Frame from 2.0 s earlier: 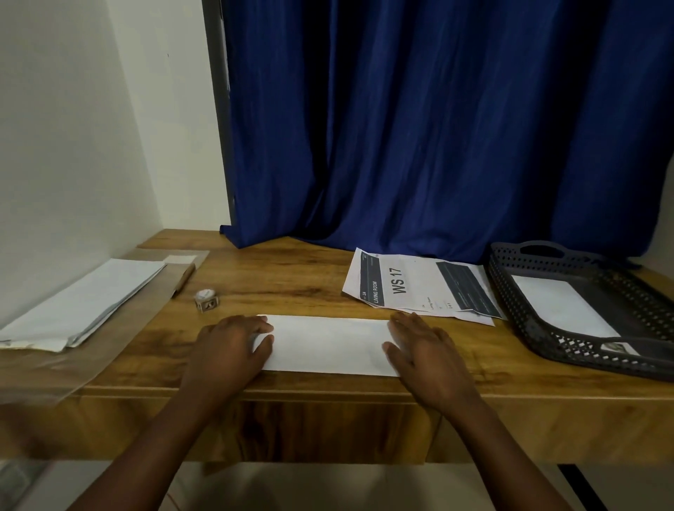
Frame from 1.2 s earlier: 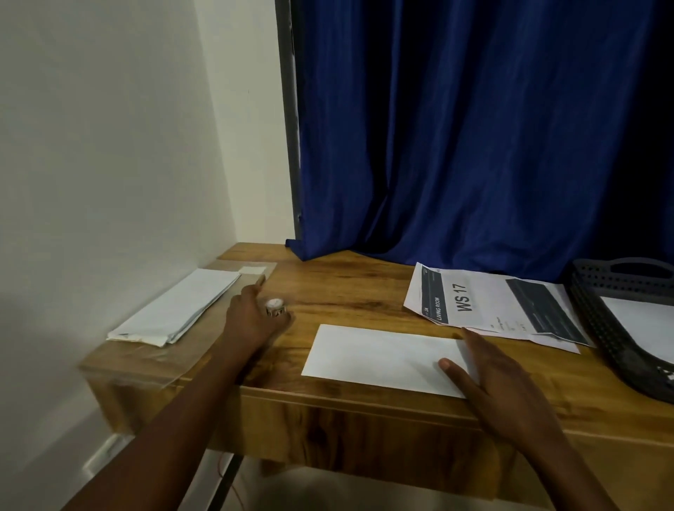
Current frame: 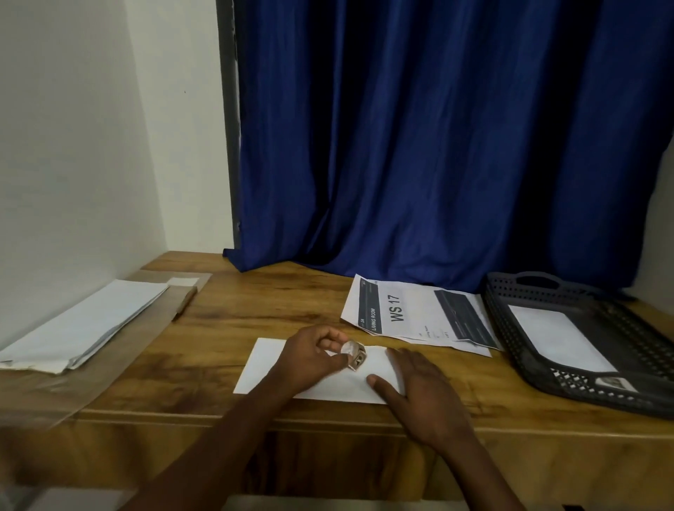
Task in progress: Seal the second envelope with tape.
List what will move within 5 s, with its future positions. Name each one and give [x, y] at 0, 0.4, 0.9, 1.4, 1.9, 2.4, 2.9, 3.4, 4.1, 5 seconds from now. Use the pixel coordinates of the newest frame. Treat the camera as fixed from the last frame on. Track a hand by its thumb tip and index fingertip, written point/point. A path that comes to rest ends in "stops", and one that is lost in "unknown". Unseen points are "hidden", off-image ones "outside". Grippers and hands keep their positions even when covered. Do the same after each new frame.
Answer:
small roll of sticker tape: [354, 354] [359, 353] [341, 325] [339, 329] [343, 335] [331, 326] [220, 308] [216, 315] [211, 323] [211, 323]
small printed sticker: hidden hidden hidden hidden [353, 342] [366, 332] [358, 336] [401, 303] [380, 356] [378, 359]
left hand: [351, 359]/[348, 343] [374, 369]/[358, 333] [345, 319]/[348, 326] [333, 329]/[346, 330] [339, 339]/[351, 331] [331, 328]/[339, 326] [233, 304]/[217, 308] [271, 329]/[258, 300] [375, 382]/[372, 355] [375, 382]/[382, 353]
right hand: [372, 375]/[390, 347] [374, 376]/[385, 351] [377, 371]/[388, 344] [355, 335]/[348, 327] [360, 342]/[357, 340] [373, 336]/[370, 335] [366, 338]/[364, 338] [410, 307]/[398, 306] [378, 349]/[381, 347] [372, 356]/[376, 347]

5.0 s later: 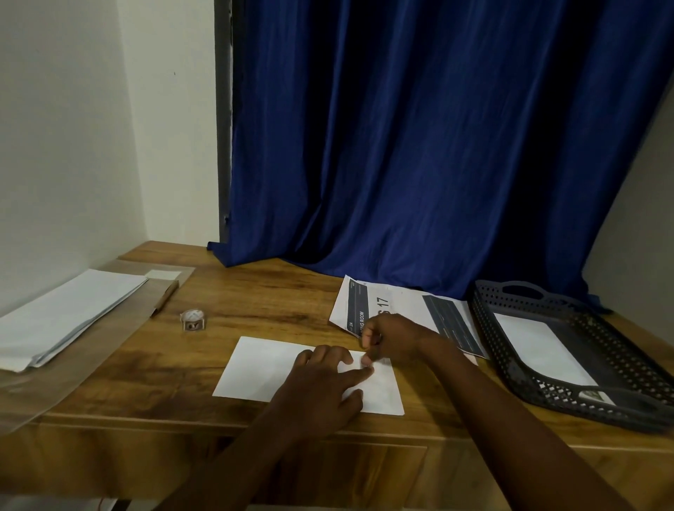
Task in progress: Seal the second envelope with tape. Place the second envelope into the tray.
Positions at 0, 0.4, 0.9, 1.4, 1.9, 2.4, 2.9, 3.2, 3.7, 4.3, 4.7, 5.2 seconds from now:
white envelope: [305, 373] [305, 373] [305, 373] [305, 373] [305, 373] [315, 379] [406, 346] [532, 307] [574, 330] [546, 348] stops
small printed sticker: [366, 365] [365, 364] [367, 365] [367, 364] [367, 364] [372, 360] [455, 363] [566, 347] [603, 357] hidden hidden hidden
left hand: [364, 389]/[372, 359] [364, 389]/[371, 358] [364, 391]/[367, 364] [367, 390]/[363, 363] [370, 391]/[349, 328] [372, 396]/[342, 322] [343, 352]/[312, 309] [423, 393]/[419, 345] [441, 406]/[439, 383] [441, 404]/[440, 382] [439, 403]/[437, 380] [338, 372]/[340, 351]
right hand: [361, 360]/[365, 351] [355, 350]/[369, 345] [358, 350]/[370, 347] [368, 372]/[375, 342] [363, 339]/[356, 337] [333, 357]/[345, 353] [423, 338]/[418, 336] [543, 315]/[536, 316] [581, 329]/[595, 327] [554, 338]/[568, 327] [424, 343]/[431, 314] [394, 345]/[398, 335]

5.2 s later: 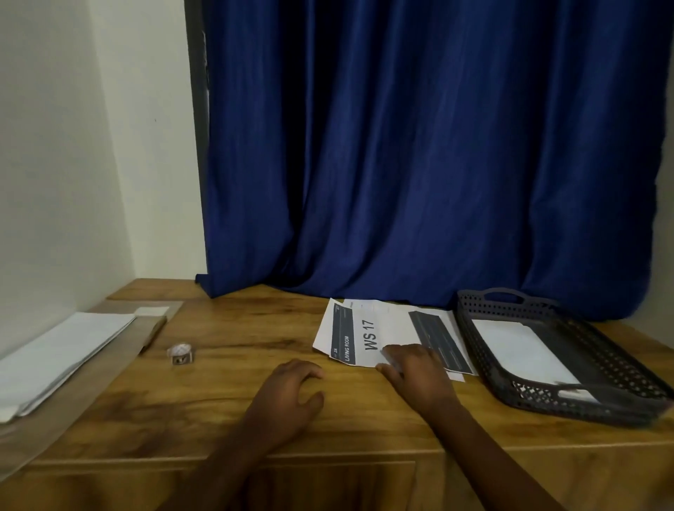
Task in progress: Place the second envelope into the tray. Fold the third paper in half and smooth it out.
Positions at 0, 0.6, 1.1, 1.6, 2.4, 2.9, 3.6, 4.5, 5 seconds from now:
paper sheet printed WS 17: [396, 335] [387, 344] [326, 396] [319, 409] [313, 406] [310, 406] [312, 402] [321, 398] [319, 399]
left hand: [324, 393]/[325, 372] [315, 363]/[299, 335] [260, 362]/[253, 333] [296, 386]/[290, 359] [298, 388]/[283, 352] [279, 425]/[268, 381] [281, 426]/[271, 379] [307, 407]/[309, 369] [304, 408]/[306, 370]
right hand: [379, 361]/[383, 351] [379, 363]/[378, 357] [299, 441]/[296, 425] [293, 375]/[288, 357] [334, 365]/[342, 343] [355, 408]/[360, 372] [378, 378]/[382, 381] [361, 369]/[383, 382] [368, 369]/[389, 360]

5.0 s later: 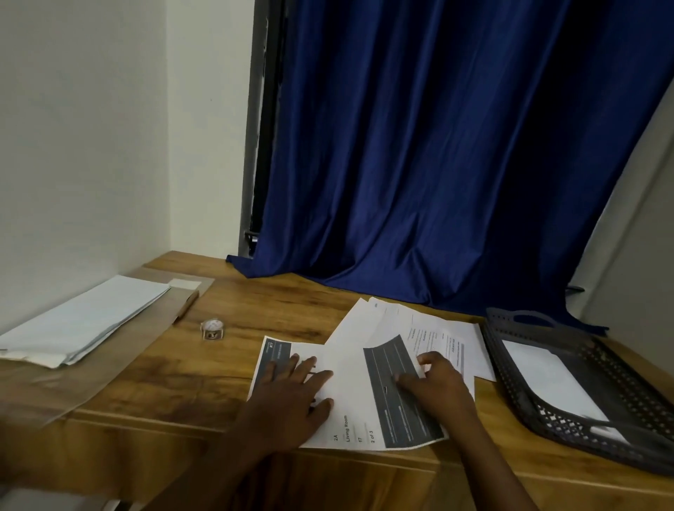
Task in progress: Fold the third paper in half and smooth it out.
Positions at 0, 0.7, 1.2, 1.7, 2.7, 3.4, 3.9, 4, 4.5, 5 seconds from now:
paper sheet printed WS 17: [345, 395] [325, 392] [291, 394] [334, 409] [348, 404] [344, 393] [343, 393] [343, 393] [345, 394] [337, 413]
left hand: [333, 401]/[333, 365] [308, 350]/[307, 338] [238, 325]/[252, 319] [320, 430]/[324, 398] [300, 419]/[312, 403] [296, 392]/[302, 370] [352, 420]/[341, 381] [348, 413]/[339, 390] [334, 422]/[314, 367] [310, 463]/[316, 392]
right hand: [395, 374]/[416, 367] [373, 342]/[359, 343] [307, 423]/[304, 409] [370, 424]/[357, 414] [384, 441]/[378, 411] [383, 395]/[392, 367] [369, 384]/[376, 356] [343, 386]/[342, 362] [367, 402]/[383, 372] [359, 454]/[370, 393]

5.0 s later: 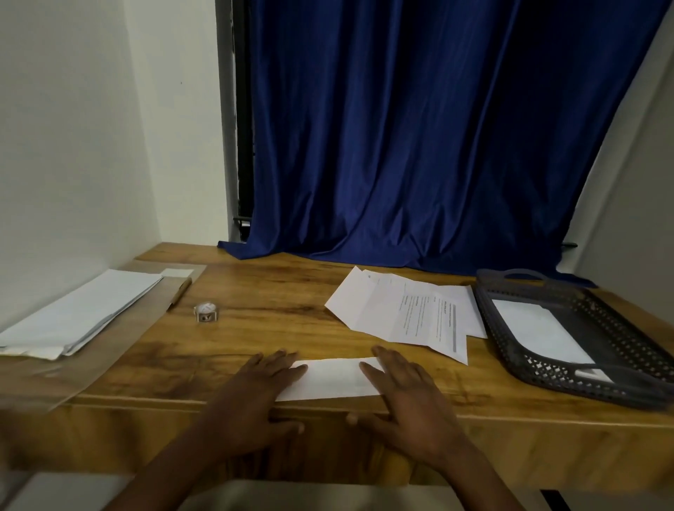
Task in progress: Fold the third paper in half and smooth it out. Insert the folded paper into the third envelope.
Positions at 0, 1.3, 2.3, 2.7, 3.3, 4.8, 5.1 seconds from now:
paper sheet printed WS 17: [330, 378] [330, 358] [330, 358] [330, 359] [403, 392] [411, 418] [409, 420]
white envelope: [82, 310] [82, 310] [59, 274] [80, 150] [305, 318] [320, 354] [317, 352]
left hand: [307, 425]/[309, 361] [108, 300]/[96, 289] [58, 266]/[50, 277] [78, 189]/[88, 191] [328, 359]/[324, 345] [393, 414]/[386, 326] [394, 414]/[387, 326]
right hand: [351, 412]/[362, 358] [325, 333]/[337, 323] [324, 333]/[336, 322] [325, 333]/[334, 301] [383, 343]/[380, 354] [398, 370]/[389, 372] [387, 360]/[384, 369]

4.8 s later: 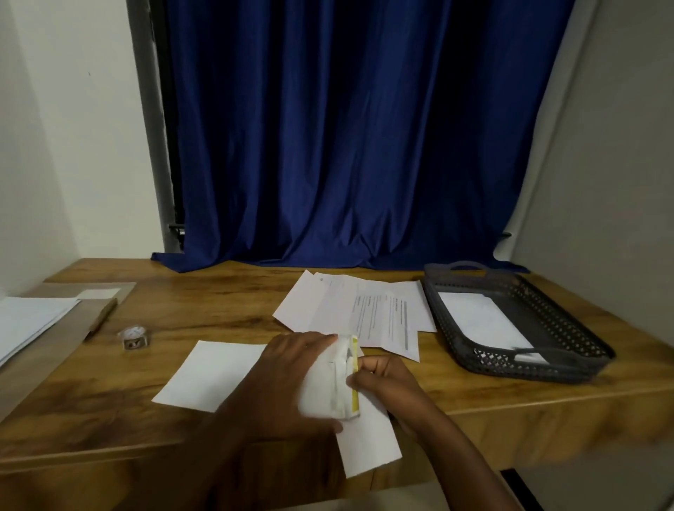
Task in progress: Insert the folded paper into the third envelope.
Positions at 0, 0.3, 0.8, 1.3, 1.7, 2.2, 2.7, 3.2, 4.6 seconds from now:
paper sheet printed WS 17: [364, 427] [363, 429] [363, 429] [395, 374] [407, 395] [398, 406] [351, 392] [354, 376] hidden
white envelope: [258, 377] [256, 375] [258, 372] [247, 373] [244, 373] [244, 373] [244, 374] [240, 374] [247, 384]
left hand: [345, 426]/[335, 333] [346, 426]/[336, 333] [343, 417]/[332, 331] [338, 408]/[320, 322] [337, 406]/[318, 320] [334, 409]/[321, 326] [332, 411]/[319, 326] [333, 406]/[318, 326] [322, 380]/[323, 349]
right hand: [349, 377]/[340, 382] [337, 369]/[336, 378] [335, 372]/[335, 374] [387, 357]/[384, 329] [392, 374]/[382, 362] [369, 399]/[375, 387] [317, 357]/[329, 311] [394, 391]/[397, 405] [354, 377]/[348, 376]

